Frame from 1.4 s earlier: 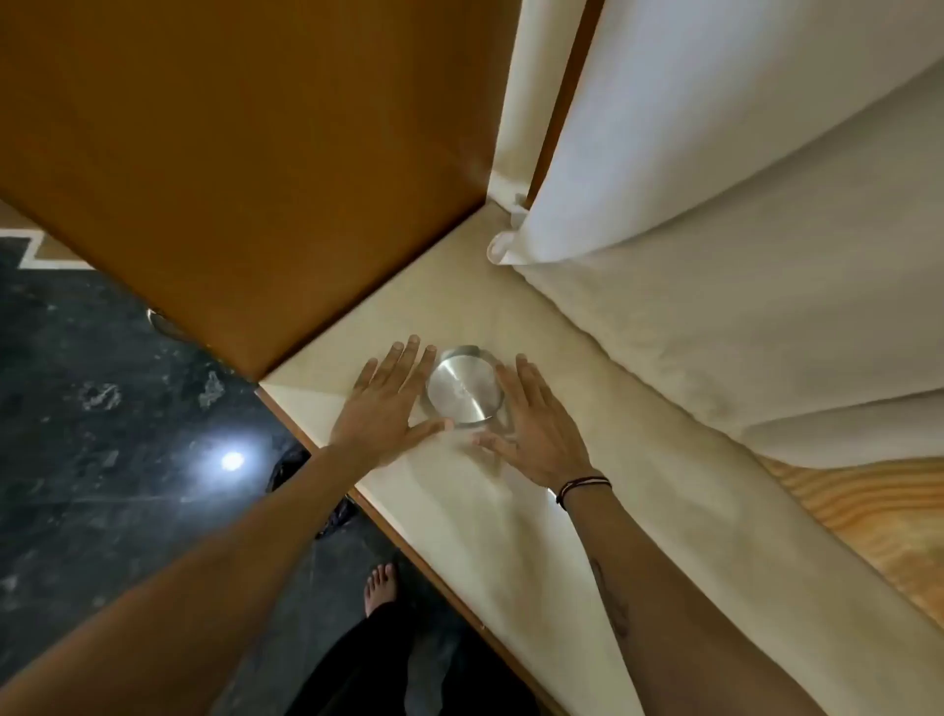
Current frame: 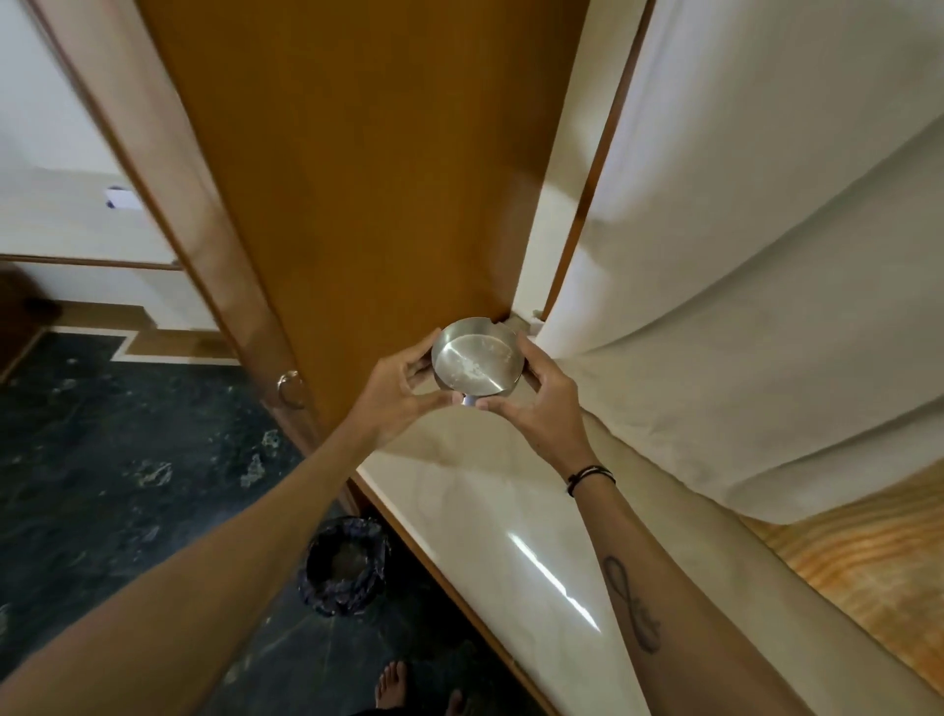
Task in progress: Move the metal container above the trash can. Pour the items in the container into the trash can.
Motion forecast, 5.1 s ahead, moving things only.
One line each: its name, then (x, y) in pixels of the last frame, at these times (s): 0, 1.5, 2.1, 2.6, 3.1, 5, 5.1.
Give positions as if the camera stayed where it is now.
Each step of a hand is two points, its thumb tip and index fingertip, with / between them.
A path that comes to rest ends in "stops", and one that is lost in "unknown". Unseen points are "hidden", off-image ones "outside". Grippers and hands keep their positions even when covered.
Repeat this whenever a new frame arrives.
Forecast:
round stainless steel ashtray: (476, 359) (314, 579) (339, 554) (345, 550) hidden hidden (342, 561)
left hand: (462, 407)/(439, 333) (286, 603)/(288, 569) (326, 540)/(328, 545) (318, 534)/(323, 546) unknown
right hand: (472, 403)/(501, 335) (312, 585)/(344, 558) (352, 530)/(362, 554) (350, 548)/(363, 548) (345, 584)/(340, 540) (333, 573)/(351, 537) (348, 552)/(365, 548)

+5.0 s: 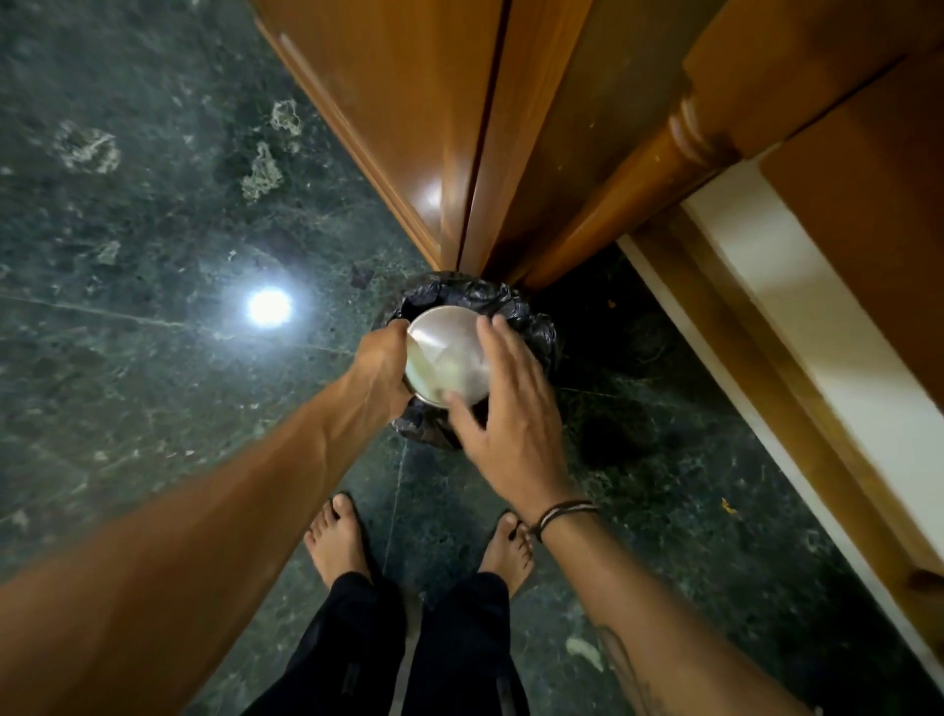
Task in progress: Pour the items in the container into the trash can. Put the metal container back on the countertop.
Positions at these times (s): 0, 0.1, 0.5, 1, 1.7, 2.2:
right hand: (451, 393)/(490, 322) (483, 354)/(509, 347) (492, 308)/(467, 362) (478, 398)/(487, 345) unknown

